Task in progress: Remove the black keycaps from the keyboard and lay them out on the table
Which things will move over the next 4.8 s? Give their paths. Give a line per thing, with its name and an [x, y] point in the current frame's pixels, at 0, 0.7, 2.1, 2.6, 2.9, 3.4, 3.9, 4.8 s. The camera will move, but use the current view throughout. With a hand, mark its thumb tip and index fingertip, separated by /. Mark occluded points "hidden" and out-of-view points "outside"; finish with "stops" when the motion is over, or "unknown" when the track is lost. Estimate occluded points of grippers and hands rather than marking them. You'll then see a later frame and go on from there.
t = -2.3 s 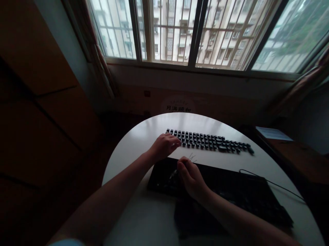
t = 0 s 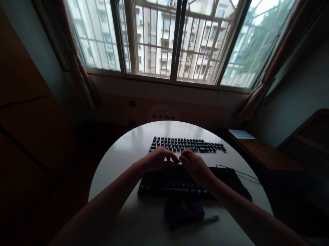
wire keycap puller: [184, 160] [205, 169] [191, 172] [180, 175] [179, 172] [175, 182] [180, 178] [196, 165]
black keycap: [176, 163] [166, 145] hidden hidden hidden hidden hidden hidden
left hand: [174, 165]/[178, 162] [166, 144]/[169, 144] [166, 139]/[166, 142] [181, 160]/[178, 162] [181, 162]/[178, 163] [181, 161]/[178, 163] [181, 161]/[178, 163] [181, 166]/[186, 164]
right hand: [179, 157]/[180, 160] [198, 167]/[199, 170] [186, 171]/[187, 175] [173, 175]/[173, 178] [172, 173]/[172, 177] [169, 184]/[170, 185] [173, 179]/[173, 181] [190, 165]/[190, 167]

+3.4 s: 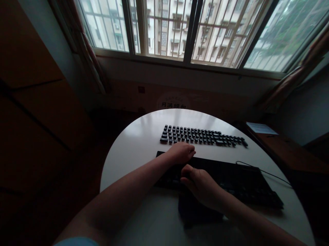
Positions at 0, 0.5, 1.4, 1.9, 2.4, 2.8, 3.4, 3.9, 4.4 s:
wire keycap puller: [190, 176] [196, 172] [216, 159] [221, 153] [218, 157] [219, 156] [214, 159] [200, 167] [194, 173]
black keycap: hidden hidden [199, 155] [179, 132] [181, 140] stops
left hand: [195, 153]/[191, 155] [194, 153]/[191, 155] [198, 160]/[203, 157] [182, 136]/[183, 134] [179, 141]/[181, 141] [179, 142]/[181, 141] [183, 135]/[183, 136] [194, 153]/[192, 154] [193, 153]/[191, 154]
right hand: [183, 177]/[184, 178] [188, 172]/[187, 175] [209, 159]/[208, 161] [213, 153]/[213, 156] [211, 156]/[211, 159] [211, 156]/[211, 159] [209, 160]/[207, 163] [192, 169]/[191, 171] [188, 176]/[189, 179]

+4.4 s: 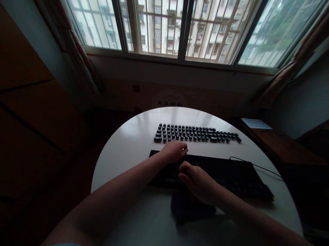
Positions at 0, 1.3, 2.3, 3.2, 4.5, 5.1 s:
wire keycap puller: [186, 172] [210, 154] [217, 152] [214, 155] stops
black keycap: hidden [198, 156] [178, 136] [179, 141] stops
left hand: [187, 151]/[185, 152] [195, 161]/[195, 159] [176, 136]/[180, 137] [178, 142]/[181, 141] [171, 139]/[180, 139] [171, 138]/[179, 135]
right hand: [180, 175]/[182, 177] [204, 156]/[204, 159] [210, 152]/[210, 154] [206, 156]/[206, 158] stops

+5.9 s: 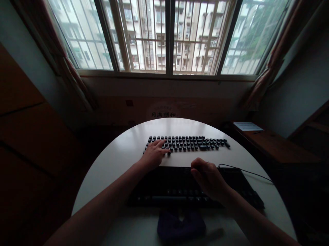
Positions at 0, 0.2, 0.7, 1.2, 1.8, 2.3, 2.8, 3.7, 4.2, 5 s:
right hand: [190, 170]/[192, 173] [190, 171]/[192, 173] [189, 171]/[192, 173] [190, 171]/[192, 173] [190, 161]/[191, 170] [165, 155]/[168, 155] [169, 157]/[168, 156] [170, 157]/[170, 155] [172, 158]/[167, 154] [169, 156]/[169, 154]

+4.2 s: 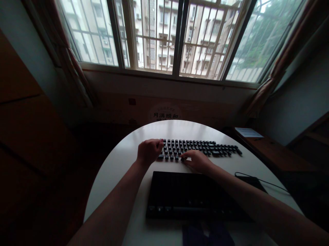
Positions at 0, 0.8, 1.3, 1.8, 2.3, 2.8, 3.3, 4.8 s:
wire keycap puller: hidden hidden hidden [209, 176] [202, 186] [201, 185] [201, 194] [215, 179]
left hand: [162, 140]/[159, 149] [162, 141]/[159, 149] [163, 141]/[160, 148] [169, 140]/[163, 147] [193, 168]/[191, 170] [193, 173]/[190, 174] [193, 174]/[190, 174] [194, 166]/[191, 171]
right hand: [185, 162]/[180, 158] [183, 160]/[182, 158] [186, 154]/[185, 155] [209, 172]/[201, 175] [196, 187]/[198, 191] [196, 189]/[199, 193] [194, 201]/[198, 203] [212, 175]/[206, 178]

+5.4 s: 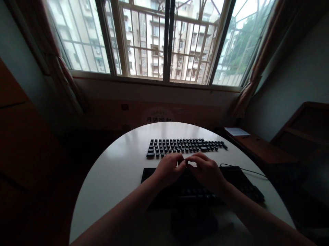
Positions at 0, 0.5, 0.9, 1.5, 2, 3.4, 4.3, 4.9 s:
wire keycap puller: [198, 167] hidden hidden hidden [209, 160] [194, 178] [207, 168] [207, 169]
black keycap: [186, 163] [181, 154] [177, 156] stops
black keycap: hidden hidden hidden hidden hidden hidden [197, 176] [195, 164]
left hand: [185, 162]/[183, 167] [173, 154]/[171, 163] [172, 172]/[167, 175] [172, 172]/[166, 173] [177, 171]/[171, 173] [184, 175]/[187, 170] [185, 173]/[187, 170] [184, 165]/[184, 167]
right hand: [189, 165]/[186, 160] [182, 157]/[180, 155] [177, 156]/[175, 154] [177, 156]/[175, 153] [202, 150]/[191, 165] [188, 184]/[191, 188] [202, 169]/[199, 175] [203, 169]/[200, 172]

